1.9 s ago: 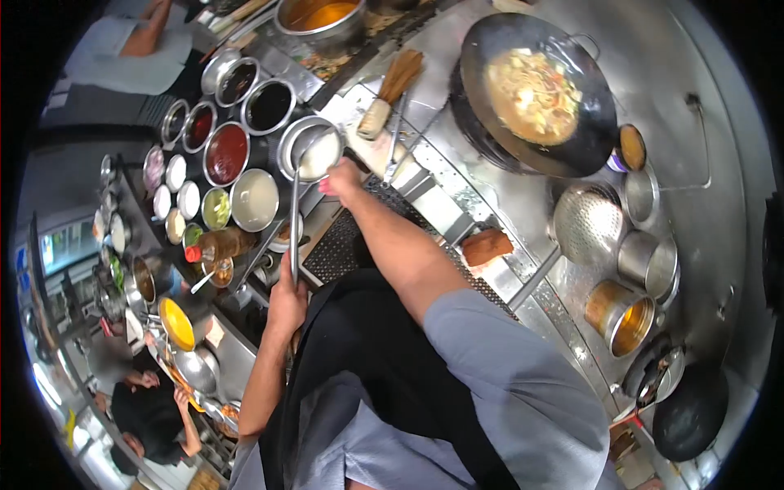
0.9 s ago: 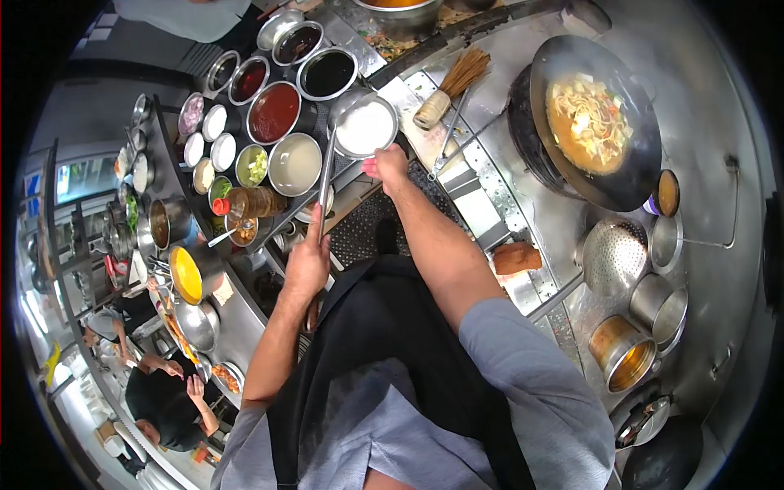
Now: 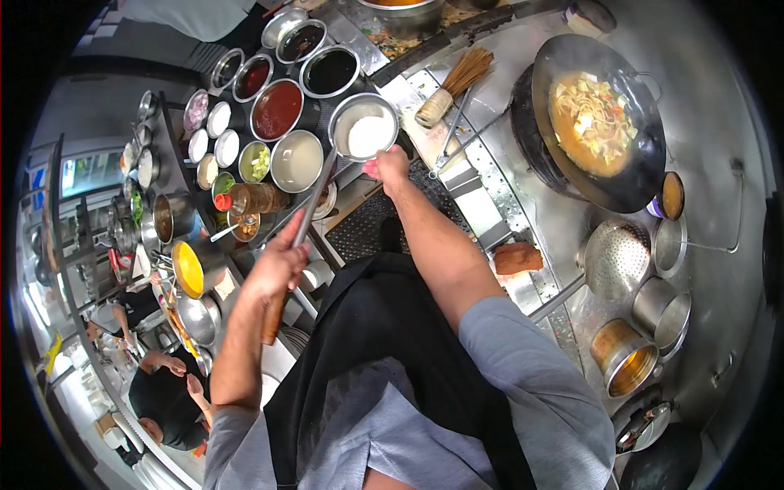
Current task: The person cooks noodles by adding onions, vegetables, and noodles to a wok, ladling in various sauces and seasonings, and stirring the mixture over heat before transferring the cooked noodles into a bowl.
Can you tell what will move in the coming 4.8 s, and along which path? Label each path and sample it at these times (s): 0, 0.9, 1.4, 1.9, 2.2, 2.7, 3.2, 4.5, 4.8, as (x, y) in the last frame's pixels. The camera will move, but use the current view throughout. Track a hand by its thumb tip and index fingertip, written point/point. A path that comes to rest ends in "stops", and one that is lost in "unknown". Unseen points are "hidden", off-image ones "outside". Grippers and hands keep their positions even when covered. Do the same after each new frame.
long steel ladle with wooden handle: (325, 178) (309, 152) (315, 158) (301, 156) (296, 152) (307, 152) (299, 157) (295, 158) (281, 148)
left hand: (308, 249)/(303, 212) (280, 226)/(281, 189) (272, 225)/(279, 190) (256, 197)/(271, 176) (252, 225)/(261, 189) (270, 214)/(277, 180) (254, 195)/(272, 175) (256, 207)/(271, 182) (249, 218)/(257, 182)

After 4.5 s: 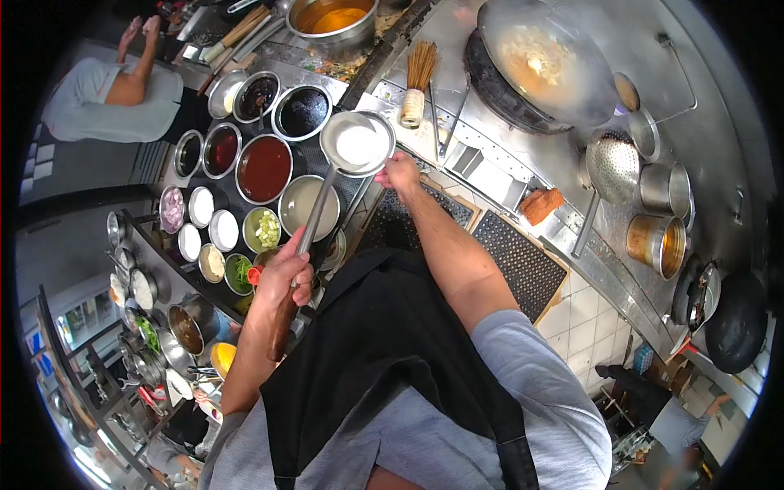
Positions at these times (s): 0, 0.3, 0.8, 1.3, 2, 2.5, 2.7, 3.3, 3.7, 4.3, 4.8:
long steel ladle with wooden handle: (323, 194) (306, 189) (322, 191) (337, 188) (538, 96) (535, 76) (544, 71) (521, 61) (525, 23) (507, 45) (412, 86)
orange cloth: (540, 206) (540, 206) (540, 206) (540, 206) (541, 205) (553, 208) (569, 215) (573, 221) (567, 226) (553, 216) (537, 208)
left hand: (305, 257)/(305, 230) (303, 272)/(291, 235) (315, 260)/(305, 228) (312, 259)/(313, 229) (504, 125)/(524, 97) (492, 111)/(510, 85) (509, 93)/(525, 71) (507, 96)/(500, 72) (507, 45)/(508, 24) (488, 77)/(487, 49) (414, 176)/(391, 144)
right hand: (385, 160)/(382, 162) (385, 159)/(383, 162) (385, 159)/(382, 163) (406, 168)/(405, 170) (541, 208)/(550, 205) (560, 202)/(557, 195) (586, 212)/(571, 203) (593, 219)/(570, 204) (585, 222)/(564, 212) (560, 208)/(555, 203) (533, 206)/(540, 196)

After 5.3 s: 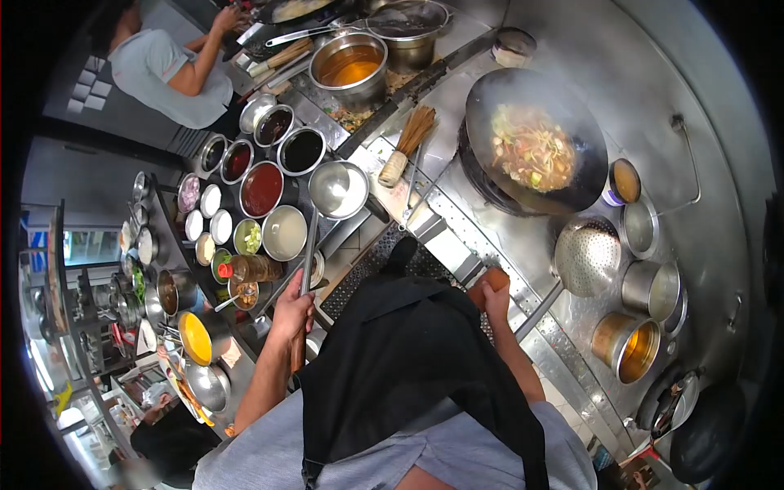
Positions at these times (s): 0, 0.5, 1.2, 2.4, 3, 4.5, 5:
long steel ladle with wooden handle: (311, 235) (321, 227) (483, 121) (487, 140) (508, 123) (496, 118) (466, 166)
orange cloth: (489, 285) (488, 287) (492, 309) (491, 317) (489, 318) (499, 233) (496, 288)
left hand: (312, 296)/(303, 269) (307, 285)/(309, 261) (461, 155)/(461, 126) (474, 157)/(478, 145) (475, 153)/(483, 134) (465, 150)/(474, 124) (384, 180)/(421, 158)
right hand: (485, 282)/(497, 272) (485, 282)/(496, 273) (485, 308)/(494, 307) (475, 318)/(484, 315) (475, 317)/(482, 315) (511, 232)/(498, 226) (508, 290)/(495, 284)

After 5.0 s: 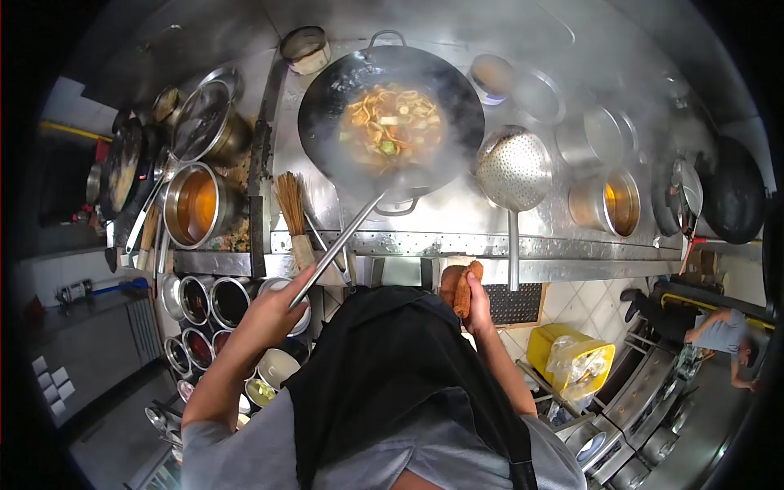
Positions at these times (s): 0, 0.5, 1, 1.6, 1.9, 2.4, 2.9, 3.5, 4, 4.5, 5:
long steel ladle with wooden handle: (349, 230) (330, 148) (317, 177) (274, 348) (300, 378) (297, 375) (314, 210) (333, 144) (336, 128) (348, 129) (326, 173)
orange cloth: (461, 287) (402, 222) (420, 241) (453, 272) (453, 272) (454, 272) (467, 278) (465, 288) (461, 288) (458, 289) (415, 227)
left hand: (303, 306)/(310, 264) (333, 195)/(319, 164) (319, 236)/(305, 206) (323, 400)/(296, 380) (344, 413)/(316, 397) (338, 410)/(316, 392) (334, 269)/(311, 237) (326, 193)/(317, 162) (332, 175)/(323, 145) (337, 174)/(333, 144) (269, 226)/(289, 191)
right hand: (472, 272)/(458, 271) (417, 198)/(400, 210) (428, 221)/(417, 229) (446, 276)/(456, 258) (447, 277)/(454, 257) (447, 277)/(455, 256) (461, 280)/(471, 267) (456, 295)/(463, 287) (455, 291)/(459, 285) (455, 290)/(454, 284) (433, 204)/(414, 217)

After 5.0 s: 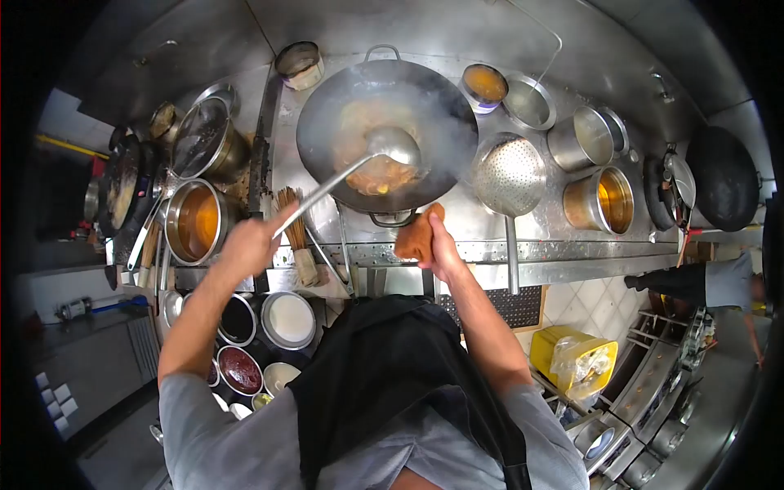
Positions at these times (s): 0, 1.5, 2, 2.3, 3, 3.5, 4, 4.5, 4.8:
long steel ladle with wooden handle: (328, 186) (365, 213) (328, 156) (357, 186) (343, 434) outside outside outside outside
orange cloth: (416, 236) (404, 230) (403, 229) (413, 225) (472, 265) (464, 273) (460, 277) (463, 265) (452, 235)
black two-handled wok: (387, 136) (389, 138) (386, 138) (390, 136) (406, 165) (410, 178) (407, 178) (407, 174) (396, 154)
left hand: (274, 240)/(293, 205) (348, 245)/(357, 230) (324, 234)/(310, 196) (357, 260)/(343, 232) (402, 454)/(366, 434) outside outside outside outside
right hand: (432, 214)/(414, 227) (402, 212)/(396, 214) (400, 212)/(391, 215) (410, 214)/(399, 215) (467, 254)/(459, 245) (464, 261)/(453, 264) (459, 264)/(448, 267) (462, 251)/(451, 255) (451, 221)/(440, 225)

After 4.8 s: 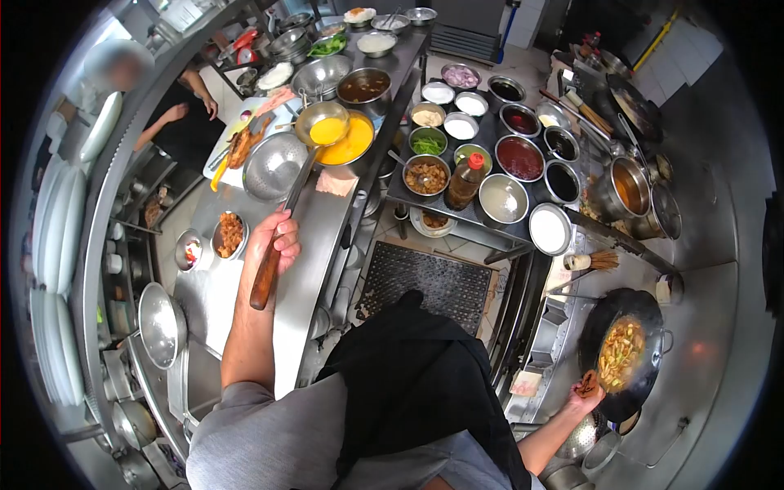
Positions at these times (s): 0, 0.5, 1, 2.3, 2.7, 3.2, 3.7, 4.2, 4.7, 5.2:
long steel ladle with wooden handle: (303, 178) (356, 248) (645, 318) (673, 346) (610, 482) outside outside (670, 347) (658, 332) (653, 316)
orange cloth: (588, 383) (599, 370) (598, 363) (591, 380) (478, 463) (407, 437) (420, 437) (444, 413) (460, 418) hidden
left hand: (286, 212)/(284, 206) (327, 307)/(331, 281) (609, 336)/(615, 316) (656, 341)/(662, 335) (610, 467)/(607, 469) outside outside (656, 327)/(670, 334) (640, 320)/(652, 319) (632, 308)/(641, 311)
right hand: (601, 384)/(597, 376) (613, 373)/(607, 360) (607, 363)/(604, 354) (602, 381)/(596, 376) (488, 467)/(486, 461) (414, 442)/(414, 439) (427, 441)/(425, 437) (451, 410)/(449, 407) (467, 414)/(465, 412) (480, 409)/(478, 407)

